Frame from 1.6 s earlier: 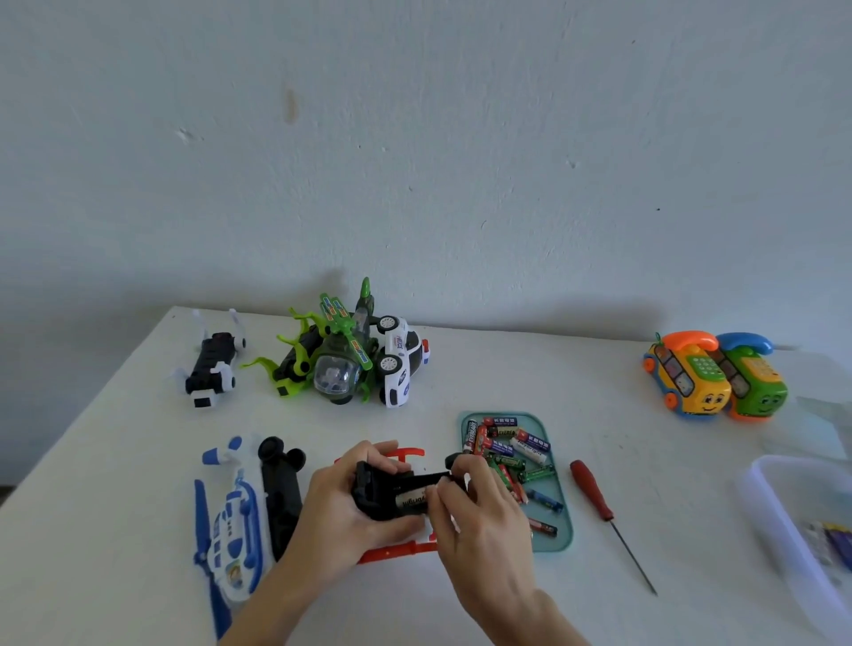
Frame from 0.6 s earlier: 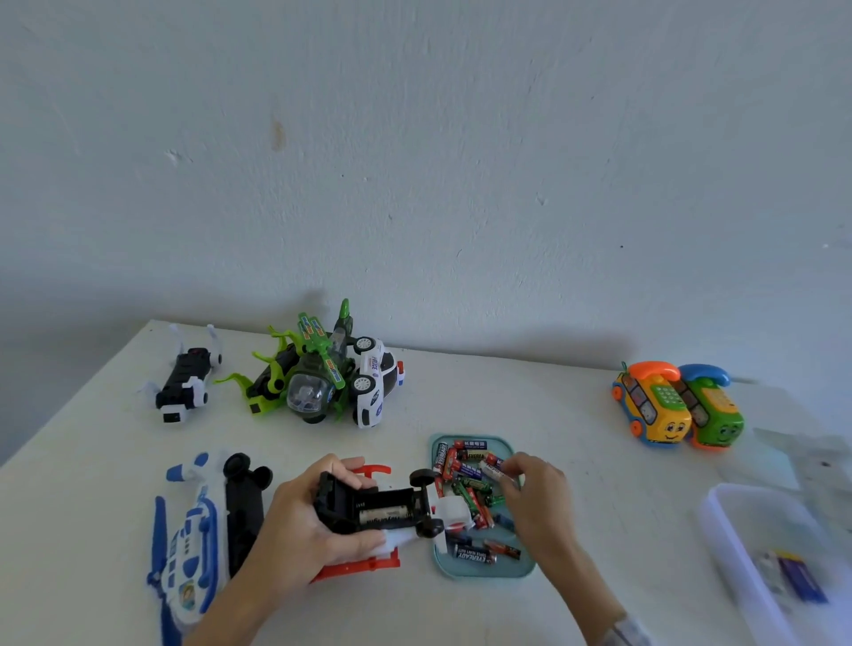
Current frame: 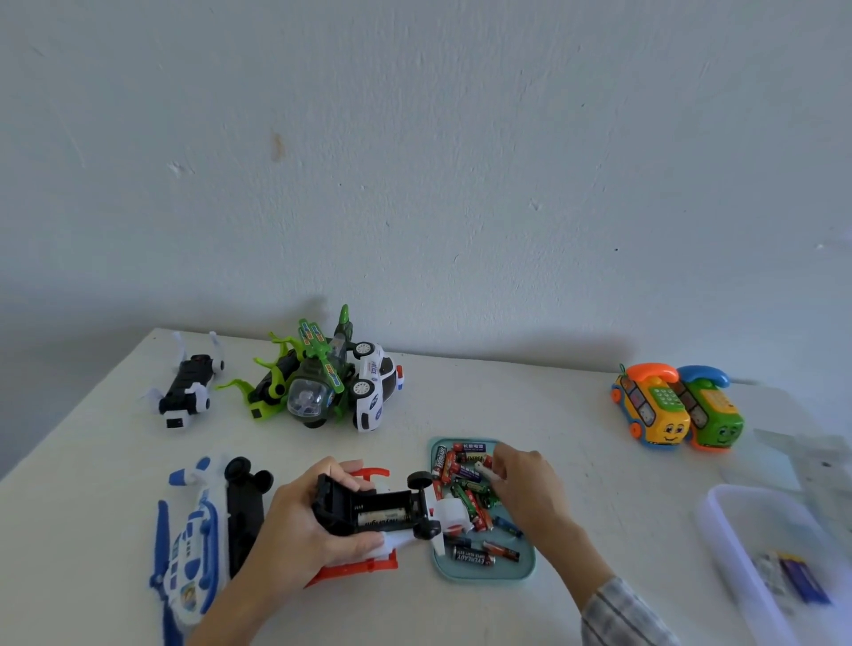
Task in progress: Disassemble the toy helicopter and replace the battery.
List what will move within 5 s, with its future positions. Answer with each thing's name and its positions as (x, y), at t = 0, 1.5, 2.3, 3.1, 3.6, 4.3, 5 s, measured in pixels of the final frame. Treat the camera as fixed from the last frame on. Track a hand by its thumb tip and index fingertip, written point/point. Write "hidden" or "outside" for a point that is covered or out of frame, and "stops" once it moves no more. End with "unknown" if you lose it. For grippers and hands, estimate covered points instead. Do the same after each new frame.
red and white toy helicopter: (375, 518) (362, 519) (371, 526) (359, 536) (362, 534) (363, 530) (340, 536)
white AA battery: (381, 515) (372, 519) (380, 523) (372, 533) (370, 533) (374, 527) hidden
white AA battery: (487, 472) (383, 505) (380, 510) (373, 519) (371, 519) (375, 514) hidden
white AA battery: hidden hidden hidden hidden (472, 479) (424, 479) hidden
left hand: (387, 550)/(360, 496) (385, 540)/(365, 490) (382, 556)/(360, 506) (374, 569)/(350, 510) (367, 569)/(347, 515) (377, 561)/(355, 504) (372, 569)/(360, 498)
right hand: (494, 467)/(500, 474) (387, 513)/(402, 511) (426, 471)/(436, 496) (448, 506)/(440, 459) (464, 504)/(471, 466) (422, 469)/(428, 454) (370, 533)/(343, 541)

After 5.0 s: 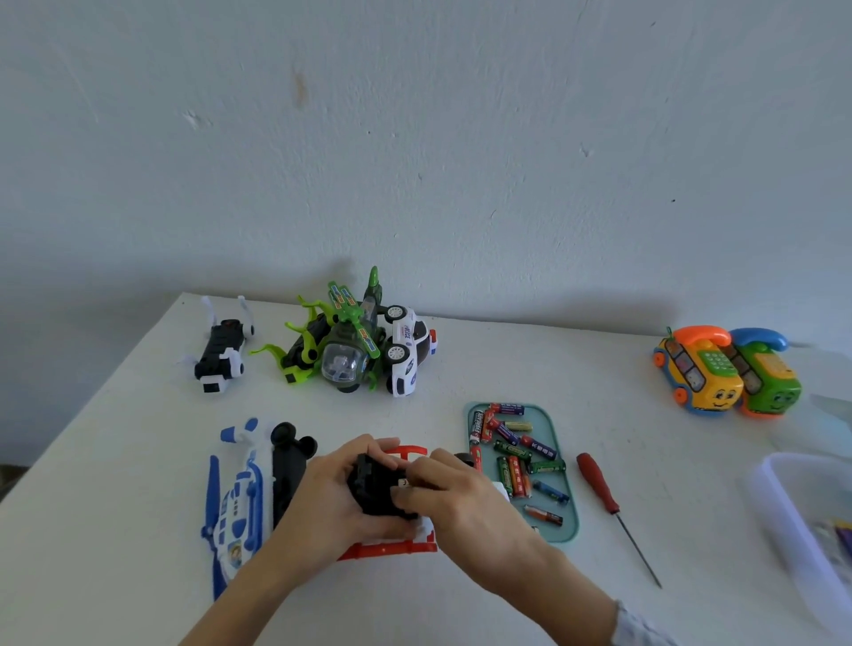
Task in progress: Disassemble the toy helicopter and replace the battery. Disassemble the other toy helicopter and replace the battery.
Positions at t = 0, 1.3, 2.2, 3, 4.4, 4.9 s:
red and white toy helicopter: (389, 503) (534, 448) outside (828, 397) (638, 365) (636, 362)
left hand: (424, 536)/(406, 465) (557, 468)/(518, 403) outside outside/(844, 378) (680, 338)/(641, 335) (587, 462)/(567, 431)
right hand: (418, 500)/(390, 506) (649, 493)/(613, 409) outside outside (716, 390)/(713, 337) (686, 421)/(674, 383)

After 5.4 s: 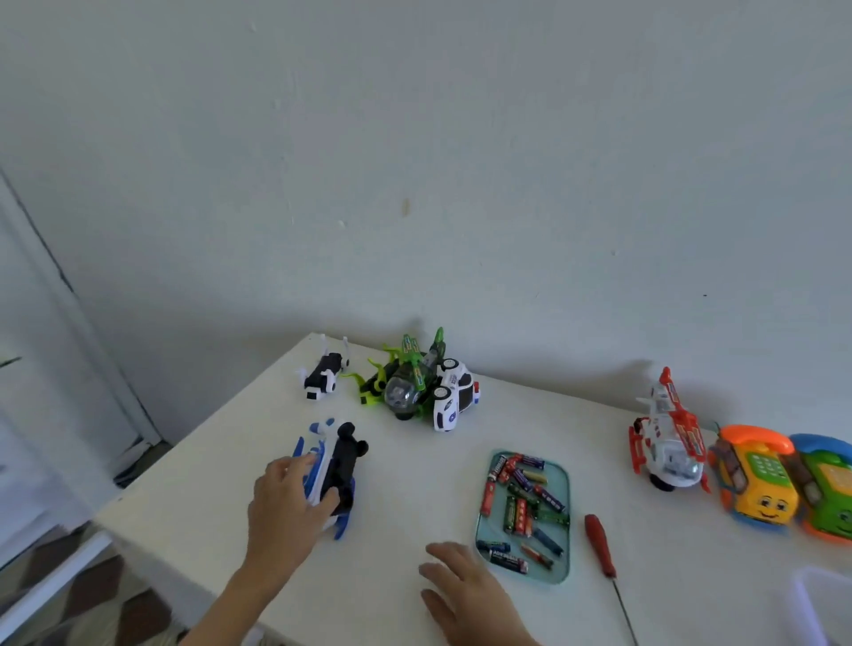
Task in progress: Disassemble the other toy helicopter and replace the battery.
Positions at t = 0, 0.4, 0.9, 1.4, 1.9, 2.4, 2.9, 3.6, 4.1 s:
blue and white toy helicopter: (324, 477) (315, 475) (336, 470) (474, 473) (676, 570) (711, 557) (674, 570) (687, 568) (692, 568)
red-handled screwdriver: (610, 571) (610, 571) (610, 571) (602, 551) (800, 635) outside outside outside (846, 545)
left hand: (333, 492)/(315, 461) (332, 480)/(304, 451) (331, 456)/(340, 461) (438, 460)/(464, 469) (611, 525)/(625, 542) (661, 489)/(627, 475) (660, 546)/(619, 492) (704, 614)/(703, 567) (696, 597)/(692, 554)
right hand: (421, 580)/(420, 574) (396, 591)/(393, 586) (422, 576)/(421, 572) (600, 554)/(596, 516) (750, 520)/(759, 561) (777, 574)/(773, 584) (735, 593)/(743, 585) (756, 600)/(762, 601) (829, 501)/(847, 509)

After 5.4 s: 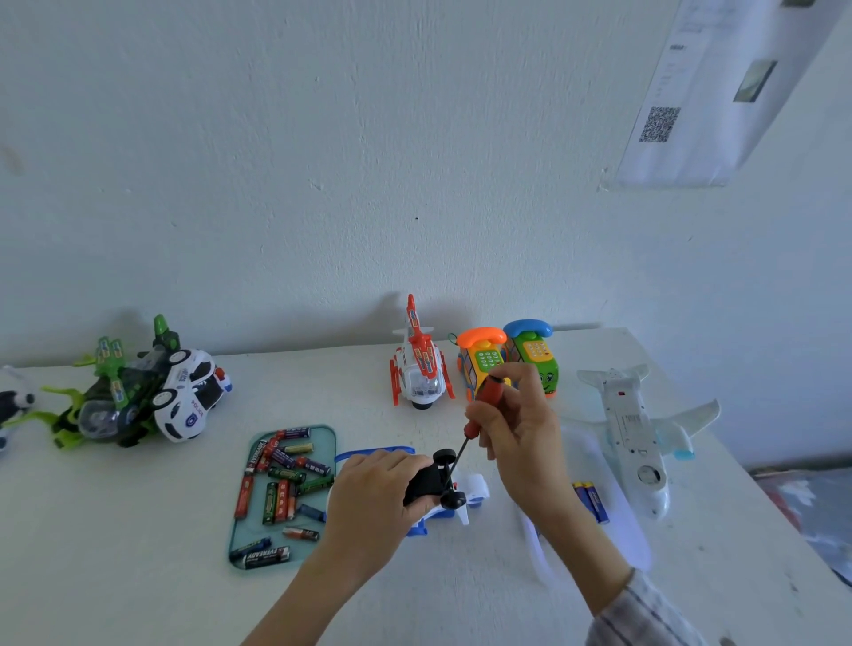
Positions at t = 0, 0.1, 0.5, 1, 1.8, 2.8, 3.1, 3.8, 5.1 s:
blue and white toy helicopter: (410, 490) (409, 488) (409, 483) (409, 481) (407, 472) (407, 474) stops
red-handled screwdriver: (474, 426) (476, 423) (469, 414) (464, 410) (442, 405) (473, 409) stops
left hand: (441, 508)/(429, 471) (441, 506)/(429, 469) (446, 485)/(427, 464) (437, 485)/(423, 460) (438, 471)/(423, 452) (440, 471)/(425, 453) (437, 483)/(424, 454) (437, 497)/(426, 460) (439, 495)/(427, 461)
right hand: (474, 403)/(487, 385) (483, 398)/(490, 378) (489, 391)/(487, 367) (477, 377)/(479, 362) (430, 382)/(448, 365) (477, 378)/(496, 372) (482, 376)/(495, 369) (494, 385)/(493, 361) (481, 380)/(486, 364)

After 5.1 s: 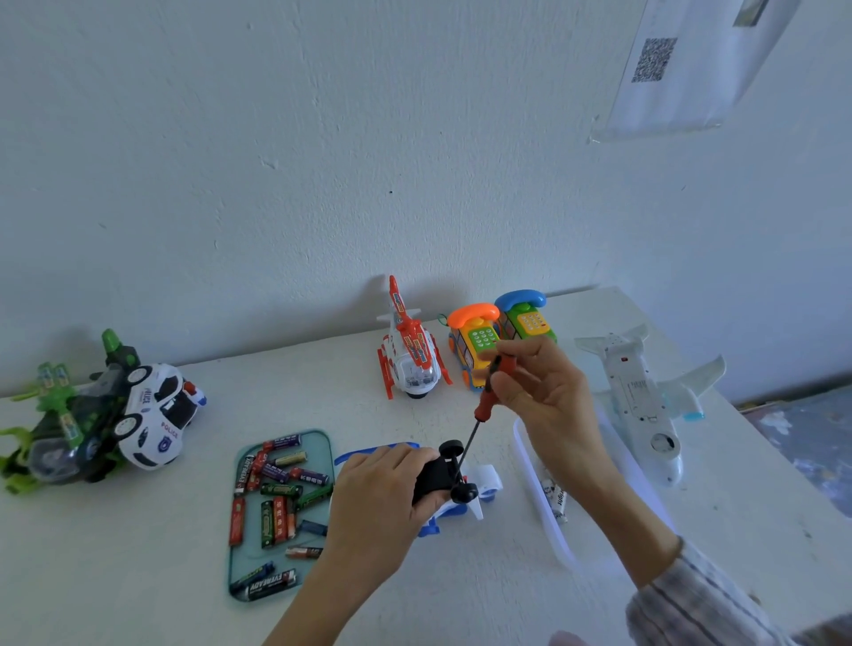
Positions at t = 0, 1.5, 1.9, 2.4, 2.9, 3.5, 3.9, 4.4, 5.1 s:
red-handled screwdriver: (483, 410) (498, 419) (493, 415) (505, 419) (489, 416) (501, 427) (488, 425) (485, 427) (485, 414)
left hand: (452, 499)/(435, 465) (448, 502)/(433, 465) (450, 504)/(432, 467) (448, 498)/(431, 466) (439, 480)/(434, 456) (449, 479)/(438, 464) stops
right hand: (489, 376)/(494, 360) (480, 390)/(517, 379) (477, 395)/(507, 382) (497, 389)/(530, 374) (476, 397)/(504, 374) (494, 402)/(528, 383) (477, 406)/(504, 380) (473, 410)/(499, 381) (471, 381)/(498, 369)

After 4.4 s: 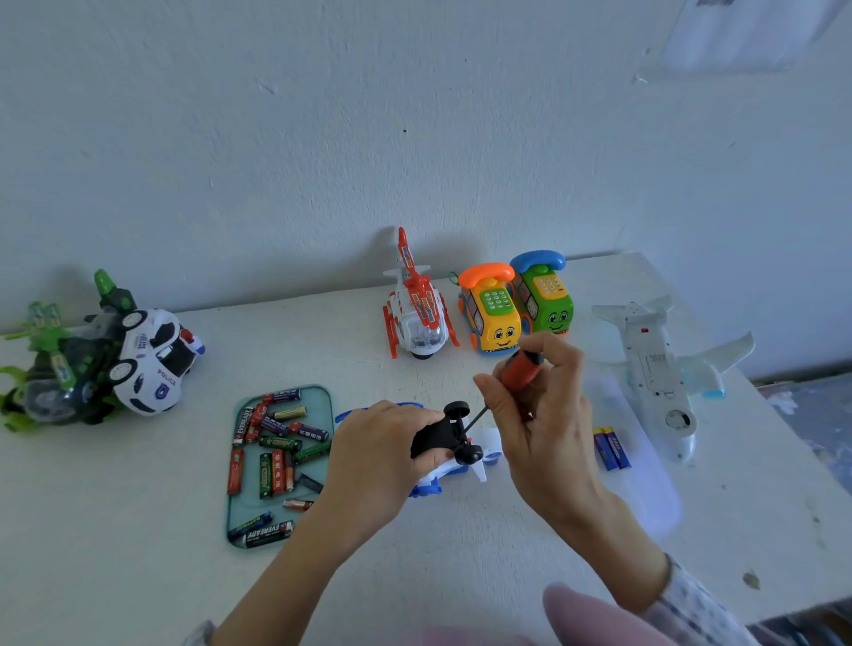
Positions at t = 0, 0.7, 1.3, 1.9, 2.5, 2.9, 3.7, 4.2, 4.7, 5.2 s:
blue and white toy helicopter: (417, 448) (418, 451) (421, 459) (421, 467) (424, 460) (425, 453) (431, 454) (430, 455) stops
red-handled screwdriver: (497, 397) (498, 383) (492, 377) (486, 380) (491, 377) (494, 376) (488, 380) (492, 379) (501, 383) (491, 387)
left hand: (453, 448)/(447, 437) (451, 448)/(442, 436) (459, 456)/(446, 434) (461, 465)/(447, 432) (458, 452)/(442, 427) (453, 441)/(433, 421) (461, 443)/(440, 421) (462, 444)/(438, 420) (456, 446)/(436, 424) (454, 453)/(436, 432)
right hand: (484, 378)/(516, 348) (485, 346)/(516, 335) (491, 328)/(510, 326) (496, 337)/(505, 322) (505, 336)/(505, 317) (501, 340)/(502, 325) (492, 347)/(489, 340) (490, 339)/(494, 326) (492, 345)/(508, 337) (491, 347)/(509, 337)

